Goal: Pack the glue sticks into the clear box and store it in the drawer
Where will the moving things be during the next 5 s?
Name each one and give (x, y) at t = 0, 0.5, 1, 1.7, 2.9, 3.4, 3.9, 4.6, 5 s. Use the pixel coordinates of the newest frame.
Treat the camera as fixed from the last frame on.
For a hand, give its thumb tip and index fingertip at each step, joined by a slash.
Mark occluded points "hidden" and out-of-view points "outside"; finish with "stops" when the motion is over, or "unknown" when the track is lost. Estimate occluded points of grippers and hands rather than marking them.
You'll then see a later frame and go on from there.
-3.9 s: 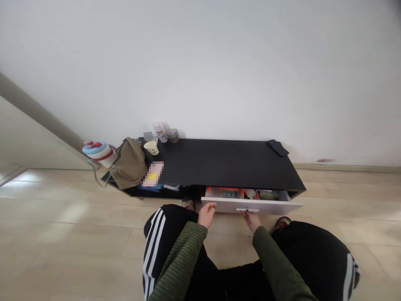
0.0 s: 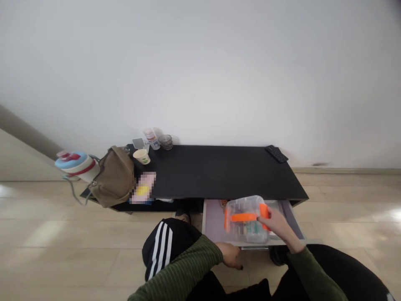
drawer with pale front: (251, 232) (248, 219) (250, 201) stops
clear box with orange latches: (247, 224) (249, 183) (234, 176) (232, 175) (224, 166) (217, 162) (221, 165) (240, 180) (232, 174)
clear lid with orange handle: (246, 217) (250, 174) (234, 167) (232, 168) (262, 153) (261, 161) stops
yellow glue stick: hidden hidden hidden hidden (217, 170) (214, 165) (217, 169) (228, 180) (220, 181)
green and white glue stick: hidden hidden hidden hidden (225, 168) (219, 162) (222, 166) (234, 177) (226, 177)
green and white glue stick: hidden hidden hidden hidden (229, 168) (223, 161) (226, 165) (238, 177) (233, 169)
green and white glue stick: hidden hidden hidden hidden (234, 166) (227, 159) (231, 164) (243, 173) (238, 163)
left hand: (243, 276)/(240, 262) (240, 232)/(239, 236) (210, 176)/(214, 177) (211, 164)/(211, 172) (202, 162)/(206, 170) (199, 163)/(202, 166) (200, 165)/(204, 172) (217, 178)/(218, 181) (208, 174)/(211, 179)
right hand: (258, 218)/(262, 217) (274, 181)/(275, 180) (252, 172)/(253, 173) (259, 168)/(254, 175) (279, 157)/(290, 150) (272, 169)/(269, 168) (274, 172)/(269, 168) (237, 183)/(241, 178) (236, 176)/(237, 166)

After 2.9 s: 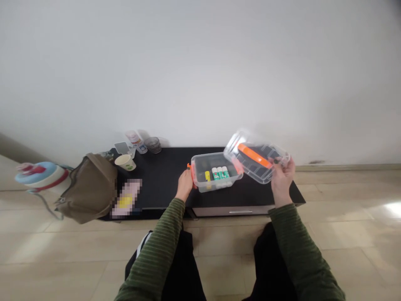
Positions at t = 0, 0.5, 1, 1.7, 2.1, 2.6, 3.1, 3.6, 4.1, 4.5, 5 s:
clear box with orange latches: (216, 171) (208, 167) (212, 170) (232, 186) (224, 179) (218, 172) stops
clear lid with orange handle: (256, 156) (255, 165) stops
yellow glue stick: (207, 176) (205, 170) (208, 175) (219, 187) (211, 188) (206, 185) stops
green and white glue stick: (216, 174) (210, 167) (212, 172) (225, 185) (217, 185) (212, 182) stops
green and white glue stick: (221, 173) (214, 166) (217, 171) (231, 182) (224, 174) (227, 198) (242, 190) (251, 181) (247, 184) (248, 180) (248, 180)
green and white glue stick: (226, 172) (218, 164) (222, 170) (236, 178) (229, 168) (226, 191) (244, 183) (250, 177) stops
left hand: (190, 169)/(195, 176) (188, 169)/(191, 171) (189, 172)/(193, 179) (205, 187)/(208, 189) (197, 181)/(201, 187) (215, 197)/(214, 183) (220, 187)/(221, 184) (242, 201)/(239, 195) (246, 196)/(243, 188) (243, 200)/(244, 185) (243, 204)/(249, 192)
right hand: (274, 163)/(285, 154) (267, 173)/(264, 172) (269, 176)/(263, 172) (230, 189)/(235, 183) (228, 183)/(230, 171) (228, 196)/(225, 187) (246, 185)/(245, 178) (246, 186)/(254, 180) (250, 183)/(253, 178) (248, 200)/(246, 198) (245, 186)/(243, 185)

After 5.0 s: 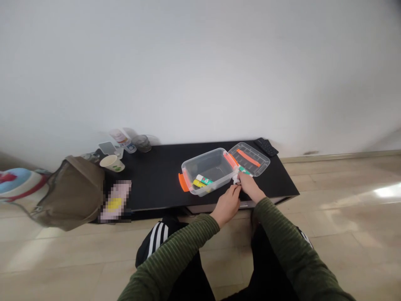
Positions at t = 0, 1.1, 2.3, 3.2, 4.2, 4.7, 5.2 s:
yellow glue stick: (199, 183) (195, 175) (233, 189) (229, 178) stops
green and white glue stick: (205, 180) (194, 169) (232, 183) (230, 174) stops
left hand: (237, 199)/(242, 187) (217, 194)/(219, 187) (229, 180)/(226, 182) (223, 185)/(219, 179) (217, 183)/(216, 172) (219, 174)/(215, 197) (223, 174)/(220, 185)
right hand: (239, 181)/(237, 180) (201, 179)/(198, 169) (234, 196)/(233, 182) (228, 178)/(232, 173) (229, 186)/(226, 182) (233, 175)/(242, 192) (233, 175)/(237, 185)

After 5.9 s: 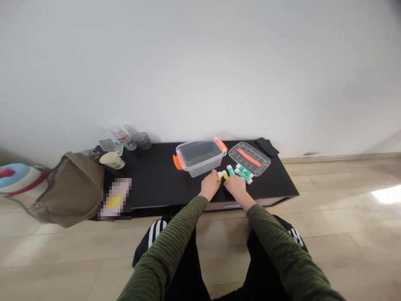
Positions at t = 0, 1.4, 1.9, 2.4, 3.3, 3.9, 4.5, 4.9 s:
green and white glue stick: (231, 171) (231, 171) (231, 171) (231, 171) (225, 173) (223, 176) stops
left hand: (219, 180)/(218, 176) (217, 172)/(218, 170) (222, 176)/(223, 174) (219, 179)/(221, 177) (217, 178)/(217, 176) (213, 168)/(214, 170) (218, 170)/(218, 169) (218, 170)/(219, 169)

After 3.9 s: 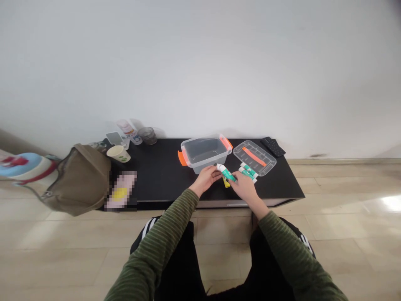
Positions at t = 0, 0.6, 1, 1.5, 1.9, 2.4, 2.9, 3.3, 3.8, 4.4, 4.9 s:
yellow glue stick: (226, 181) (226, 181) (226, 181) (226, 181) (226, 175) (236, 176) stops
green and white glue stick: (229, 174) (231, 175) (230, 176) (233, 172) (232, 172) (241, 171) stops
small white cap: (219, 167) (221, 168) (222, 170) (228, 166) stops
small white cap: hidden hidden hidden hidden hidden (246, 179) (242, 175) (239, 171) (235, 167) (230, 163) (232, 162)
left hand: (218, 166)/(218, 167) (222, 167)/(223, 167) (223, 168)/(223, 166) (224, 175)/(223, 168) (227, 184)/(228, 182) (236, 187)/(241, 183) (245, 190)/(247, 187) (240, 184)/(241, 181) (236, 169)/(233, 166) (229, 161)/(228, 159) (231, 163)/(230, 160)
right hand: (230, 180)/(231, 178) (232, 180)/(230, 174) (229, 182)/(226, 180) (231, 178)/(235, 178) (228, 178)/(232, 178) (255, 174)/(252, 173) (251, 181)/(251, 179) (247, 180)/(249, 180) (249, 178)/(248, 177) (246, 177)/(244, 170) (245, 175)/(243, 169)

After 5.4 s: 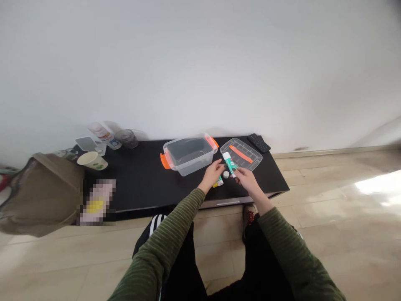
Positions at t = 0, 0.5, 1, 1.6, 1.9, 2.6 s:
green and white glue stick: (230, 165) (233, 168) (223, 171) stops
green and white glue stick: (234, 167) (234, 167) (234, 167) (231, 167) (227, 165) (221, 171)
small white cap: (226, 156) (227, 163) (219, 166) (219, 167) (219, 167) hidden
small white cap: (226, 174) (219, 171) (212, 168) stops
left hand: (227, 167)/(225, 161) (225, 176)/(231, 175) (214, 172)/(215, 167) (216, 174)/(215, 169) (211, 163)/(211, 164) (212, 164)/(213, 164)
right hand: (233, 170)/(231, 174) (237, 175)/(237, 174) (226, 177)/(229, 177) (235, 173)/(236, 171) (230, 172)/(231, 170) (228, 174)/(224, 167)

